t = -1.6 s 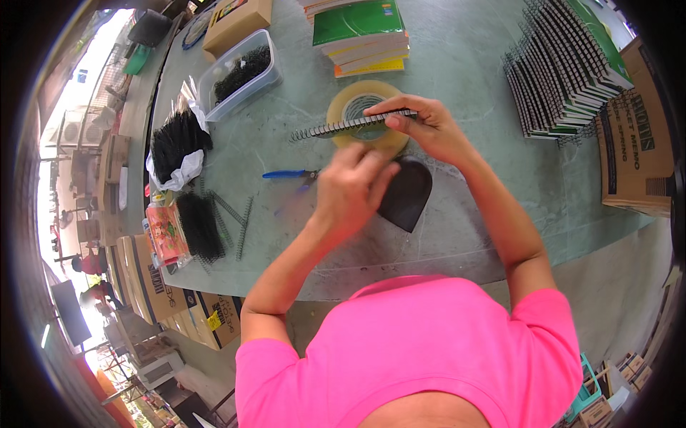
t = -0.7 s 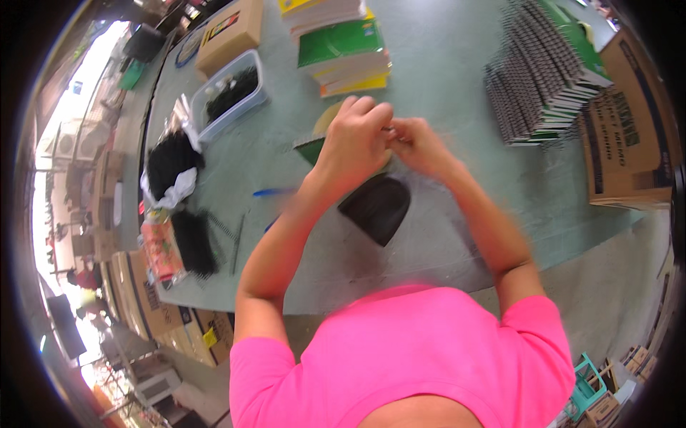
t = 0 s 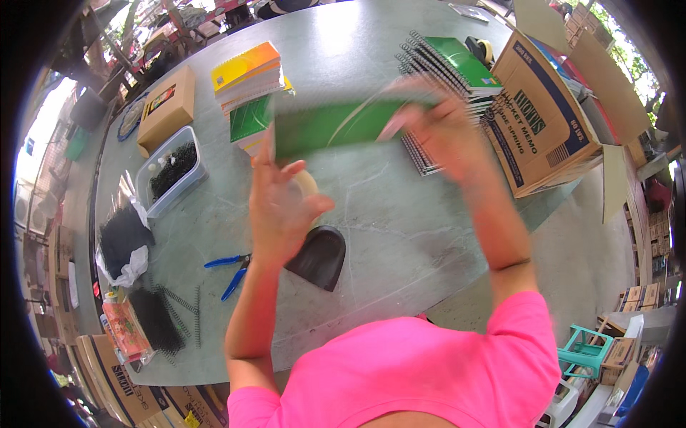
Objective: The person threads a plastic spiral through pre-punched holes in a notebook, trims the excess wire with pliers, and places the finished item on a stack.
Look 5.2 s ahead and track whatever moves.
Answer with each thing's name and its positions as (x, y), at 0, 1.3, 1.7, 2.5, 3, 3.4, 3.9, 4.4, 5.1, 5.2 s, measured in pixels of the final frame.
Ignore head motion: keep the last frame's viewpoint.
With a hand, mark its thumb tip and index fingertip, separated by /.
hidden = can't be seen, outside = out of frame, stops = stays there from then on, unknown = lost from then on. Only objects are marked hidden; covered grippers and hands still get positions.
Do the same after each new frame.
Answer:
green spiral notebook: (348, 122) (461, 59) stops
green spiral notebook: (251, 118) (251, 118) (250, 116) (243, 224) (249, 221) (249, 220) (255, 217) (262, 214) (268, 214) (269, 214)
black spiral coil: hidden hidden hidden hidden hidden (192, 307) (224, 265) (221, 254) (219, 240) (215, 247)
left hand: (310, 183)/(277, 144) (304, 222)/(304, 211) (279, 262)/(276, 252) (174, 280)/(175, 296) (184, 273)/(180, 277) (184, 281)/(184, 290) (214, 245)/(225, 235) (253, 221)/(251, 221) (247, 223)/(236, 217) (255, 224)/(243, 215)
right hand: (393, 115)/(380, 91) (471, 13)/outside (277, 132)/(257, 122) (277, 189)/(259, 186) (277, 189)/(270, 184) (276, 187)/(267, 183) (279, 196)/(270, 194) (276, 207)/(269, 200) (259, 211)/(257, 200) (259, 213)/(257, 203)

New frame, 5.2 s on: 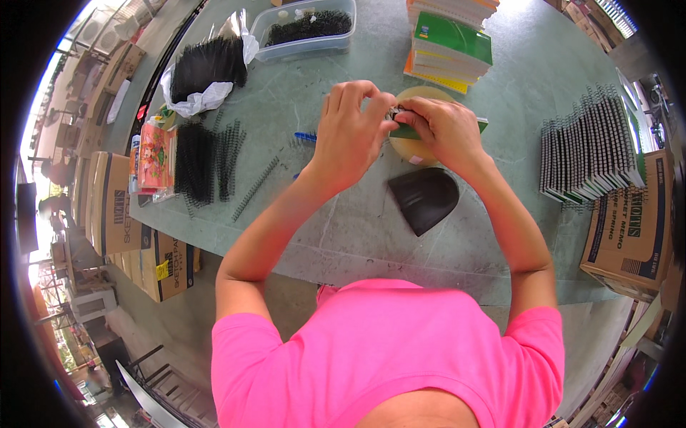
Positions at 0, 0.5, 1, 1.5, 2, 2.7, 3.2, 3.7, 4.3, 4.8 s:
green spiral notebook: (429, 128) (431, 127) (431, 129) (432, 127) (436, 131) (431, 129) (433, 132) (435, 137) (441, 136) (446, 136)
black spiral coil: (332, 122) (344, 121) (371, 107) (371, 100) (352, 97) (394, 107) (395, 113) (389, 116) hidden hidden
blue-handled pliers: (307, 143) (334, 168) (370, 120) (380, 113) (348, 148) stops
black rounded rubber pad: (423, 199) (423, 199) (423, 199) (423, 199) (423, 199) (361, 99) (368, 100) (404, 163) (409, 138) (418, 133)
left hand: (391, 126)/(388, 110) (318, 184)/(333, 154) (350, 137)/(351, 112) (344, 130)/(340, 112) (407, 194)/(400, 166) (364, 112)/(369, 80) (368, 110)/(379, 85) (395, 146)/(401, 125) (398, 123)/(408, 102) (406, 117)/(414, 95)
right hand: (401, 119)/(401, 108) (396, 118)/(399, 105) (392, 117)/(399, 109) (394, 115)/(402, 108) (400, 111)/(405, 101) (443, 135)/(437, 117) (445, 139)/(438, 122) (447, 140)/(439, 122) (450, 140)/(442, 126) (453, 136)/(447, 122)

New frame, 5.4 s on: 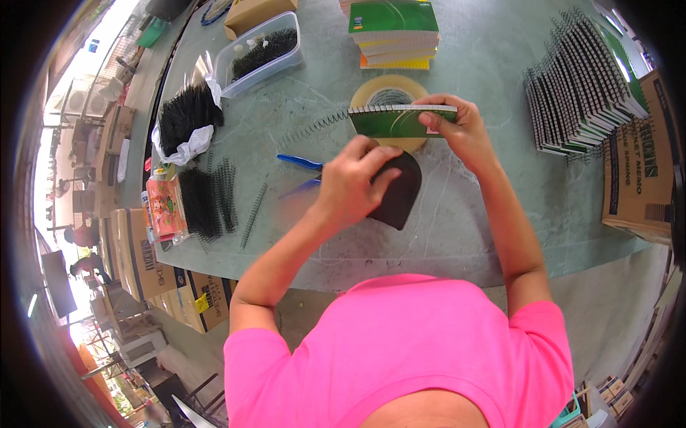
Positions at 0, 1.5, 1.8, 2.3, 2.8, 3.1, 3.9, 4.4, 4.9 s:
black spiral coil: (330, 121) (369, 118) (371, 119) (379, 118) (381, 122) (381, 117) (385, 116) (386, 118) (394, 116)
black rounded rubber pad: (394, 190) (379, 201) stops
left hand: (391, 178)/(395, 156) (378, 130)/(368, 112) (379, 128)/(371, 107) (388, 121)/(383, 103) (389, 127)/(387, 116) (393, 127)/(387, 108) (391, 125)/(384, 107) (393, 120)/(388, 101) (393, 118)/(392, 105)
right hand: (417, 118)/(412, 108) (399, 124)/(403, 111) (406, 124)/(411, 112) (417, 125)/(425, 110) (418, 128)/(416, 115) (409, 123)/(411, 110) (413, 121)/(413, 111) (421, 116)/(416, 111) (428, 115)/(417, 99)

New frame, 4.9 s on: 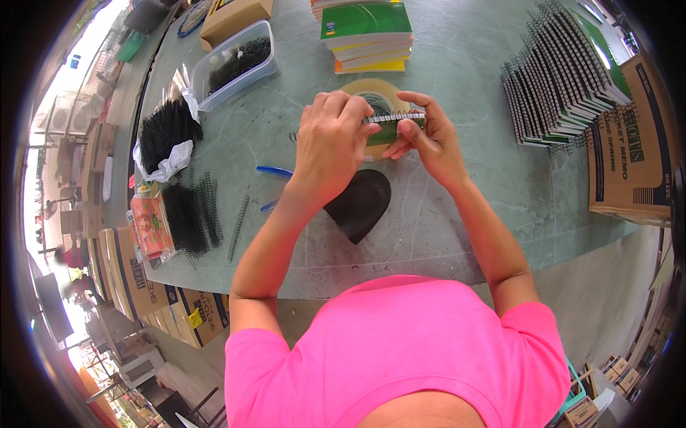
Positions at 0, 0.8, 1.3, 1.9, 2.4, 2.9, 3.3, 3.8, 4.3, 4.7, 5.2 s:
green spiral notebook: (383, 128) (387, 127) (402, 113) (342, 121) (343, 121) (428, 142) hidden (601, 51) (605, 52) (623, 56) (603, 57)
black spiral coil: (370, 120) (375, 120) (367, 110) (332, 112) (334, 108) (423, 114) (586, 11) (581, 43) (585, 46) hidden (582, 40)
left hand: (369, 123)/(368, 109) (374, 126)/(372, 112) (402, 116)/(402, 97) (418, 126)/(420, 111) (410, 124)/(414, 111) (395, 142)/(387, 130) (429, 158)/(418, 113) (395, 161)/(397, 143) (396, 177)/(396, 163) (386, 184)/(387, 171) (387, 191)/(389, 178)
right hand: (405, 117)/(394, 101) (413, 117)/(395, 112) (407, 122)/(397, 127) (412, 125)/(402, 135) (409, 133)/(396, 127) (422, 123)/(438, 77) unknown

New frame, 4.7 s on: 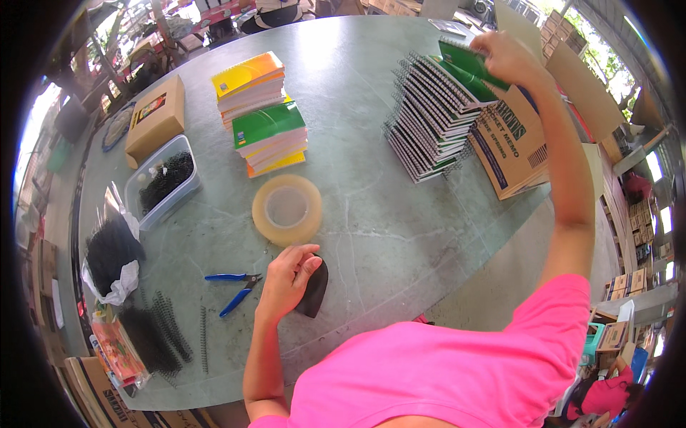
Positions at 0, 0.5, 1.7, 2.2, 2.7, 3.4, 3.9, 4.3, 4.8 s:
green spiral notebook: (472, 64) (456, 76) stops
green spiral notebook: (268, 124) (268, 124) (261, 126) (276, 180) (271, 223) (266, 216) (267, 220) (270, 219) (272, 216)
black spiral coil: (463, 45) (439, 70) hidden hidden hidden hidden hidden hidden hidden
black spiral coil: (204, 339) (204, 339) (204, 339) (204, 339) (204, 339) (218, 264) (216, 258) (214, 253) (205, 247)
left hand: (317, 260)/(314, 250) (320, 265)/(317, 255) (292, 285)/(287, 274) (263, 206)/(261, 199) (205, 307)/(196, 302) (236, 242)/(238, 236) (242, 226)/(240, 227) (239, 232)/(233, 226) (240, 303)/(236, 272)
right hand: (478, 58)/(471, 47) (440, 58)/(453, 48) (268, 146)/(260, 134) (320, 163)/(320, 143) (282, 211)/(279, 204) (271, 206)/(262, 201) (275, 213)/(259, 212) (254, 220)/(250, 212) (258, 218)/(253, 208)

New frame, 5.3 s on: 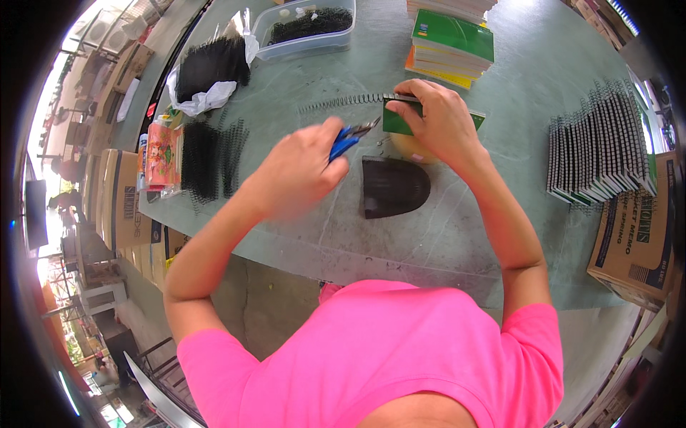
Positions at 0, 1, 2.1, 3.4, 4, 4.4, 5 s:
green spiral notebook: (424, 118) (420, 115) (430, 123) (427, 122) (446, 129) (443, 138) (421, 119)
black spiral coil: (345, 102) (351, 83) (412, 105) (390, 85) (363, 89) (346, 92) (423, 108)
blue-handled pliers: (349, 137) (333, 153) (355, 143) stops
black rounded rubber pad: (394, 187) (394, 187) (368, 82) (404, 196) (407, 131) (417, 136) (411, 220)
left hand: (332, 163)/(332, 141) (331, 172)/(321, 155) (371, 98)/(371, 59) (399, 162)/(412, 144) (392, 107)/(401, 74) (408, 121)/(420, 97) (412, 209)/(426, 190)
right hand: (392, 101)/(402, 96) (385, 102)/(394, 90) (438, 127)/(431, 107) (441, 127)/(437, 110) (437, 138)/(428, 116) (433, 146)/(421, 123) (433, 133)/(427, 110)

